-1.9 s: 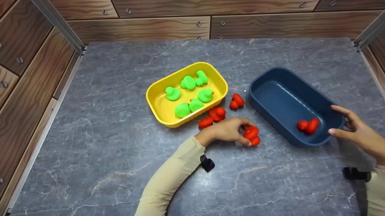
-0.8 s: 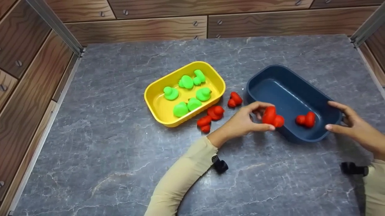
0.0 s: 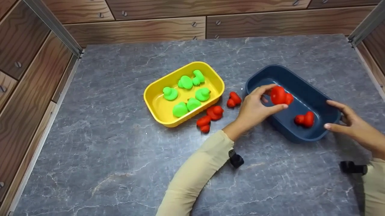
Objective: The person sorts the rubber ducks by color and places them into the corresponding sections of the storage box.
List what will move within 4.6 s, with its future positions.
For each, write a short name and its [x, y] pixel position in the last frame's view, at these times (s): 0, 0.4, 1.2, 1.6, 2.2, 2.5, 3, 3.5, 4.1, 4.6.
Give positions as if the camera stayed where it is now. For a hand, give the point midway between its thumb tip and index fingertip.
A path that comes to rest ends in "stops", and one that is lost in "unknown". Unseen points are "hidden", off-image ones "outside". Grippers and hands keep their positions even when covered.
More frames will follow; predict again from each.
red rubber duck: [281, 97] [279, 96] [278, 109] [261, 99] stops
left hand: [284, 99] [283, 97] [285, 98] [273, 102] [242, 108] [231, 114] [220, 123] [216, 127] [212, 129] [211, 131]

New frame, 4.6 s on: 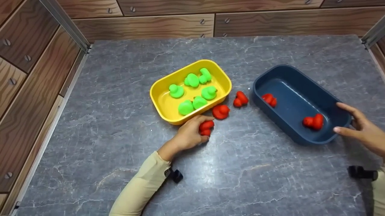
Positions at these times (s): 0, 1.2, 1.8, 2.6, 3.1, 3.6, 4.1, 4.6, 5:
red rubber duck: [206, 128] [217, 123] [231, 111] [268, 102] [278, 99] [291, 104] [292, 106] [304, 131] [304, 131]
left hand: [216, 130] [228, 125] [242, 113] [277, 105] [288, 102] [302, 107] [306, 107] [298, 109] [275, 107]

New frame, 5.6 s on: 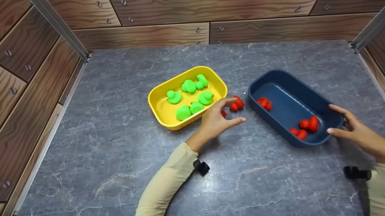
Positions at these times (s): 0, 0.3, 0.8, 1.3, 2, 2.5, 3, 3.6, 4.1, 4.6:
red rubber duck: [222, 115] [222, 115] [222, 115] [221, 121] [223, 124] [224, 125] [224, 125] [230, 126] [232, 126] [233, 123]
left hand: [245, 112] [241, 117] [241, 121] [234, 125] [228, 125] [227, 126] [229, 127] [234, 128] [237, 128] [238, 127]

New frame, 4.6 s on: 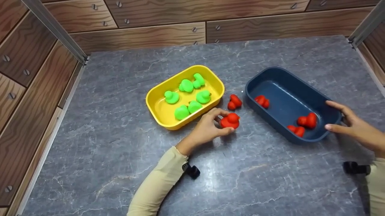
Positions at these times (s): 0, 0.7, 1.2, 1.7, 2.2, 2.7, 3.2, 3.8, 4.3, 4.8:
red rubber duck: [230, 122] [247, 115] [273, 108] [283, 106] [289, 106] [288, 108] [276, 96] stops
left hand: [237, 125] [251, 118] [277, 112] [286, 110] [293, 110] [292, 108] [260, 101] [250, 105] [249, 107] [245, 113]

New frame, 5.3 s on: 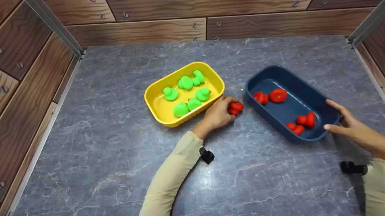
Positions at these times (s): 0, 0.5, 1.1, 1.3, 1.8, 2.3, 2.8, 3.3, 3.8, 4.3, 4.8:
red rubber duck: [236, 108] [237, 109] [243, 107] [244, 106] [249, 106] [259, 104] [273, 102] [282, 101] [285, 100] [307, 108] [307, 108]
left hand: [241, 112] [243, 113] [248, 111] [249, 111] [254, 111] [265, 108] [278, 107] [285, 106] [288, 104] [288, 103] [280, 102]

